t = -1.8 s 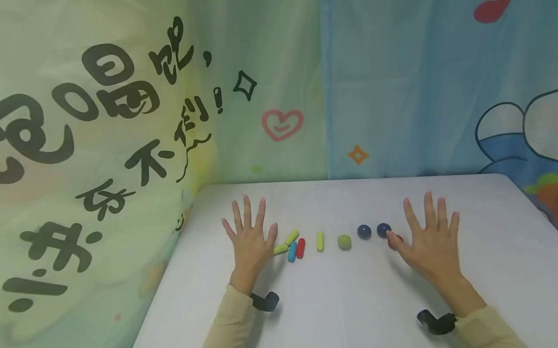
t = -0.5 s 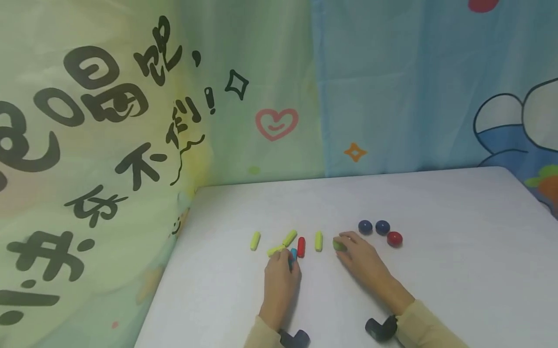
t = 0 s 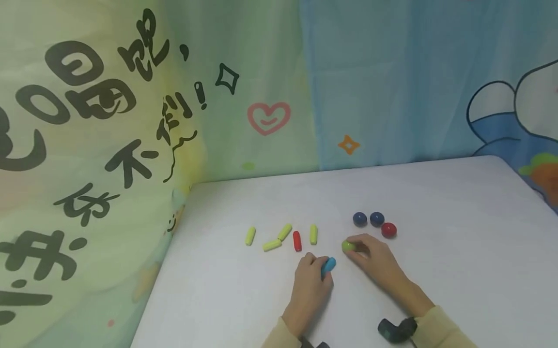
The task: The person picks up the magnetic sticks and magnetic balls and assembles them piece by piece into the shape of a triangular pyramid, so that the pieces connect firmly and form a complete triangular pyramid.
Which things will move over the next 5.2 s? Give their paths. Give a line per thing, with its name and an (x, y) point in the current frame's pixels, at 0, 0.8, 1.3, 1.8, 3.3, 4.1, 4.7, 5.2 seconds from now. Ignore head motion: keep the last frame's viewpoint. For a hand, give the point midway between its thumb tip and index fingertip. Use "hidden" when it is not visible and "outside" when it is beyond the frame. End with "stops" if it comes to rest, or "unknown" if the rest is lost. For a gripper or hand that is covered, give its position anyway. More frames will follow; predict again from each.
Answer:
light blue magnetic stick: (328, 266) (338, 255) (335, 221) (329, 217) (330, 217) (335, 225) (329, 218) (292, 216)
green magnetic ball: (348, 246) (348, 244) (335, 206) (325, 201) (325, 201) (333, 208) (328, 204) (290, 200)
dark blue magnetic ball: (360, 219) (360, 219) (359, 219) (357, 219) (335, 234) (335, 243) (328, 238) (293, 233)
dark blue magnetic ball: (377, 219) (377, 219) (377, 219) (377, 219) (443, 207) (399, 220) stops
left hand: (332, 260) (345, 250) (343, 216) (335, 211) (334, 210) (340, 218) (332, 213) (299, 209)
right hand: (352, 244) (353, 243) (363, 214) (360, 214) (441, 204) (400, 218) (390, 205) (321, 233)

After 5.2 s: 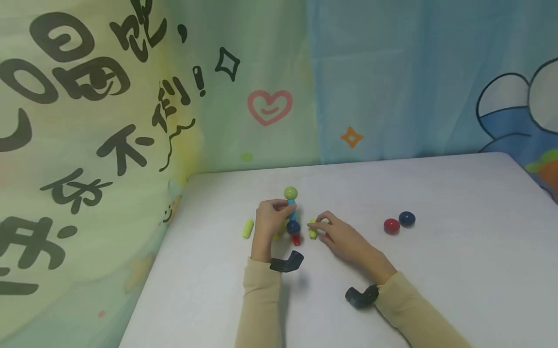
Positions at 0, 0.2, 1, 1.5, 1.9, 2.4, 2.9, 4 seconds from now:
light blue magnetic stick: (292, 210) (292, 210) (308, 210) (288, 207) (290, 209) (302, 213) (308, 216) (310, 219)
green magnetic ball: (290, 193) (290, 194) (310, 194) (289, 191) (292, 192) (306, 198) (314, 208) (317, 210)
dark blue magnetic ball: (293, 227) (293, 227) (304, 227) (285, 225) (286, 228) (297, 231) hidden hidden
red magnetic stick: (296, 239) (296, 239) (296, 239) (296, 239) (297, 237) (336, 229) (337, 223) (327, 221)
yellow-green magnetic stick: (312, 229) (313, 229) (318, 227) (295, 224) (297, 226) (309, 225) (315, 230) (316, 235)
left hand: (299, 203) (299, 204) (314, 204) (297, 201) (298, 203) (309, 208) (316, 213) (319, 216)
right hand: (321, 228) (319, 231) (323, 226) (319, 228) (307, 236) (346, 235) (345, 226) (337, 225)

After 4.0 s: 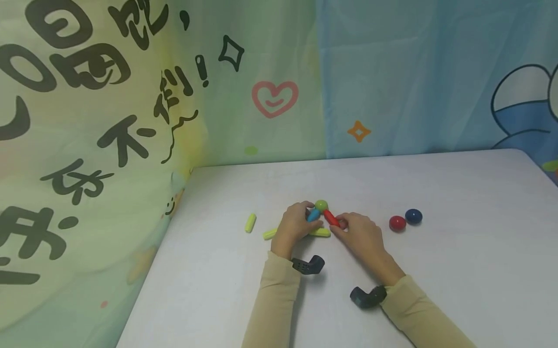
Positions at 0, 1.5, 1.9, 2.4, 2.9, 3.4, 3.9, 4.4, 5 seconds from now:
light blue magnetic stick: (314, 216) (317, 215) (319, 214) (320, 213) (320, 214) (320, 213) (318, 211) (316, 215) (294, 242)
green magnetic ball: (321, 206) (320, 207) (323, 204) (324, 205) (324, 205) (323, 205) (321, 202) (321, 204) (301, 227)
dark blue magnetic ball: hidden (311, 225) (311, 223) (311, 224) (311, 224) (311, 224) (311, 220) (305, 229) (286, 258)
red magnetic ball: (397, 223) (372, 225) (349, 230) (344, 230) (345, 231) (344, 231) (343, 228) (342, 230) (324, 256)
red magnetic stick: (331, 218) (332, 218) (335, 217) (336, 216) (335, 218) (334, 218) (332, 214) (331, 217) (312, 241)
yellow-green magnetic stick: (320, 232) (324, 232) (327, 229) (327, 230) (327, 230) (327, 230) (326, 227) (325, 231) (305, 257)
left hand: (323, 212) (325, 232) (327, 229) (329, 230) (328, 230) (328, 230) (327, 224) (319, 226) (296, 253)
right hand: (341, 222) (373, 223) (352, 229) (347, 223) (348, 213) (344, 213) (343, 218) (340, 222) (316, 215)

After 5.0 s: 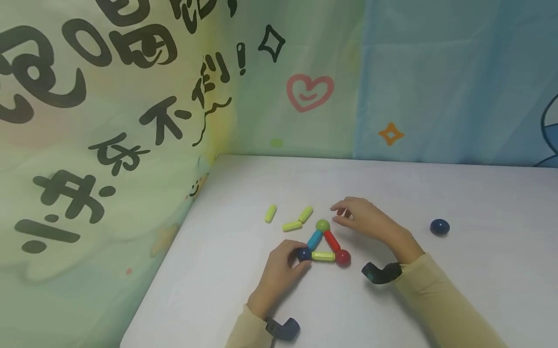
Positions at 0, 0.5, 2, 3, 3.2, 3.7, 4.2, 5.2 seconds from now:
dark blue magnetic ball: (304, 254) (253, 270) (305, 248) stops
yellow-green magnetic stick: (306, 214) hidden (363, 214) (380, 225) (384, 228) (384, 228) (384, 228) (352, 233)
yellow-green magnetic stick: (292, 226) (289, 226) (342, 217) (343, 217) (338, 216) (328, 223) (326, 226) (321, 227)
left hand: (314, 251) (269, 265) (314, 246) stops
right hand: (338, 216) (299, 225) (363, 209) (348, 216) (339, 215) (328, 223) (330, 224) (354, 228)

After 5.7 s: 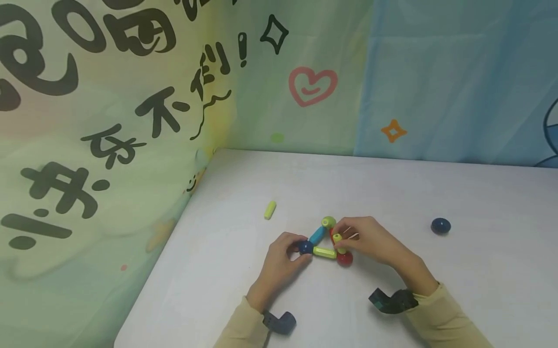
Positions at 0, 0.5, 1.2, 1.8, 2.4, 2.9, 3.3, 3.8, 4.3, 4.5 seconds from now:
yellow-green magnetic stick: (339, 243) (338, 243) (328, 249) stops
yellow-green magnetic stick: (269, 210) (269, 210) (269, 210) (269, 210) (288, 207) (315, 214) (304, 241) stops
right hand: (339, 240) (341, 240) (321, 198) (283, 203) (298, 203) (324, 211) (315, 235) (311, 238) (313, 229) (316, 226)

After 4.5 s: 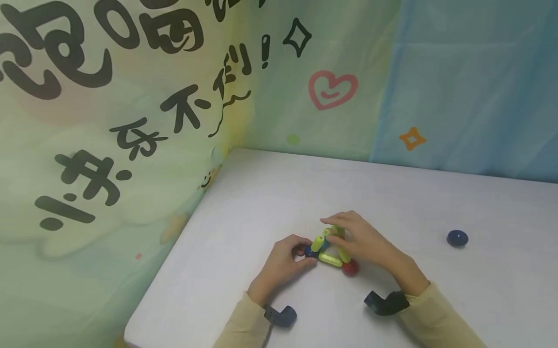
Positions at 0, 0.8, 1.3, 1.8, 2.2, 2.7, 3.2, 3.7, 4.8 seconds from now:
dark blue magnetic ball: (457, 238) (457, 238) (457, 238) (457, 238) (457, 238) (451, 230) (446, 223) (333, 224) (337, 229)
yellow-green magnetic stick: (344, 255) (344, 255) (344, 255) (341, 249) (343, 243) stops
right hand: (330, 229) (335, 231) (350, 228) (349, 255) (350, 248) unknown

